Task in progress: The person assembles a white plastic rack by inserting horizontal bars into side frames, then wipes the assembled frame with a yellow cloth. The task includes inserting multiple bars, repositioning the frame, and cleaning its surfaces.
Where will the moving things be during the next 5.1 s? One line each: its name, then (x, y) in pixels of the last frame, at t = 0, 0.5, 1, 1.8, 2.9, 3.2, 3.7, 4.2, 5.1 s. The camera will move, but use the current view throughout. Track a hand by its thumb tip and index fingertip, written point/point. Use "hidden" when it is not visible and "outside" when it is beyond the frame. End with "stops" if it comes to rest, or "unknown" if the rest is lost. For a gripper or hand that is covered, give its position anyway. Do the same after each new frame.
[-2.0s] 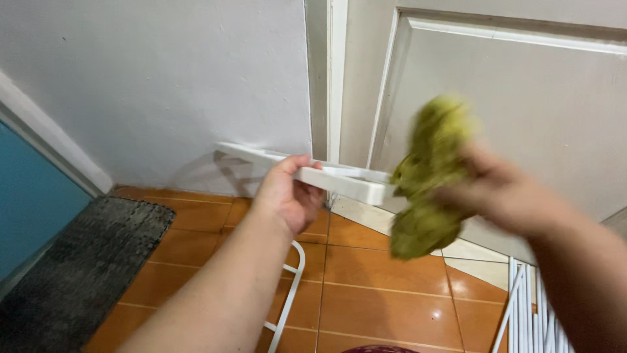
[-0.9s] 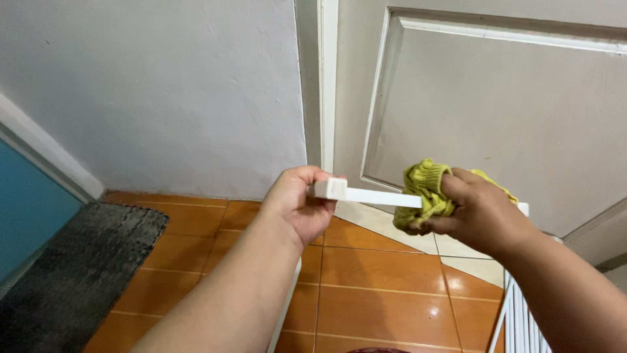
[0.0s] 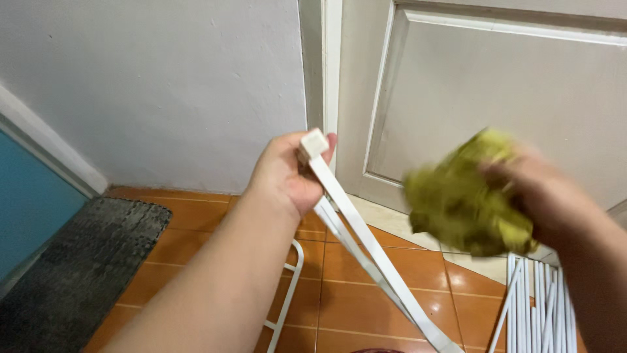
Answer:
white plastic ladder-shaped rack side frame: (364, 240) (358, 217) (287, 220) (334, 227) (378, 206) (367, 201) (417, 176) (407, 202) (367, 203)
yellow cloth: (468, 196) (422, 287) (378, 249) (371, 208) (455, 168) (527, 190) (521, 124) (565, 120) (461, 169)
left hand: (311, 135)/(319, 139) (311, 76)/(327, 94) (318, 126)/(318, 133) (306, 121)/(314, 139) (271, 168)/(264, 154) (230, 169)/(218, 159) (344, 210)/(322, 167) (327, 235)/(336, 225) (357, 138)/(351, 141)
right hand: (479, 158)/(462, 153) (392, 272)/(369, 256) (374, 228)/(362, 208) (360, 180)/(364, 160) (422, 186)/(432, 176) (511, 203)/(522, 199) (540, 128)/(545, 127) (528, 124)/(534, 115) (491, 145)/(490, 143)

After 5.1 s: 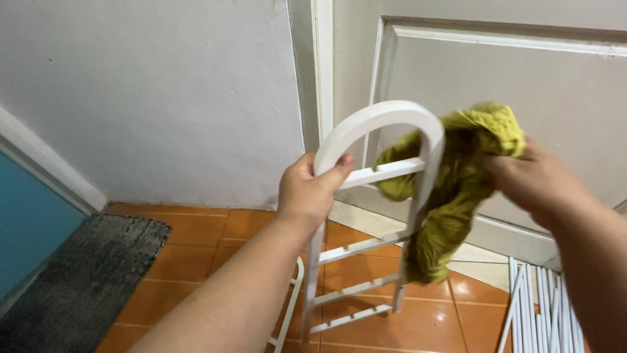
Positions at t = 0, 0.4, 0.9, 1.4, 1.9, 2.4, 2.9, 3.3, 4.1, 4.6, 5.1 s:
white plastic ladder-shaped rack side frame: (364, 221) (370, 214) (362, 200) (343, 183) (329, 146) (401, 160) (373, 171) (373, 151) (404, 161) (338, 112) (309, 118)
yellow cloth: (456, 181) (479, 179) (470, 192) (448, 208) (458, 189) (374, 229) (428, 194) (366, 257) (366, 259) (349, 237) (435, 232)
left hand: (351, 158)/(346, 159) (332, 159)/(333, 160) (218, 139)/(237, 155) (291, 171)/(277, 181) (298, 173)/(286, 191) (347, 189)/(340, 183) (346, 192)/(340, 189) (334, 183)/(336, 179) (344, 215)/(346, 192) (309, 163)/(307, 152) (252, 132)/(250, 141)
right hand: (483, 157)/(482, 155) (471, 155)/(467, 135) (454, 195)/(469, 164) (444, 198)/(442, 182) (477, 147)/(467, 143) (357, 200)/(354, 197) (421, 182)/(415, 172) (368, 220)/(363, 228) (367, 218)/(350, 214) (337, 254)/(331, 247) (453, 180)/(453, 182)

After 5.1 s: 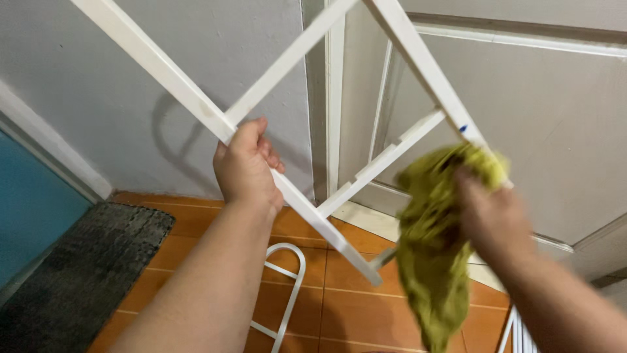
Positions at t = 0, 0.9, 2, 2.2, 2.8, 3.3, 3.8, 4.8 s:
white plastic ladder-shaped rack side frame: (318, 108) (297, 137) (221, 209) (236, 212) (249, 275) (260, 334) outside outside
yellow cloth: (441, 230) (467, 228) (522, 215) (477, 245) (439, 351) outside outside outside
left hand: (260, 120)/(257, 129) (248, 147)/(204, 159) (296, 174)/(280, 176) (318, 187)/(302, 176) (340, 268)/(316, 241) (351, 322)/(302, 295) (367, 339)/(357, 325) outside
right hand: (463, 178)/(462, 181) (454, 205)/(459, 203) (592, 141)/(536, 162) (499, 162)/(486, 200) (444, 300)/(442, 308) outside outside (359, 341)/(378, 333)

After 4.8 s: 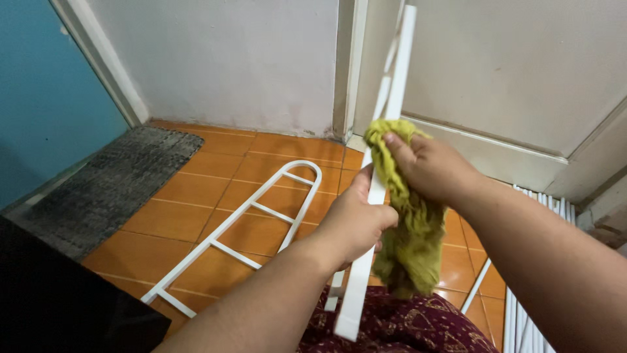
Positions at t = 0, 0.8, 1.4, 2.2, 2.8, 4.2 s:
white plastic ladder-shaped rack side frame: (377, 167) (442, 181) (467, 168) (496, 198) (434, 210) (479, 228)
yellow cloth: (407, 206) (472, 196) (443, 217) (448, 241) (442, 250) (427, 258)
left hand: (393, 216)/(388, 166) (385, 237)/(404, 183) (367, 205)/(339, 204) (396, 219)/(372, 213) (422, 252)/(436, 235) (385, 191)/(397, 192)
right hand: (389, 139)/(400, 161) (479, 115)/(480, 137) (441, 130)/(450, 145) (427, 173)/(448, 176) (428, 204)/(442, 202) (437, 219)/(420, 234)

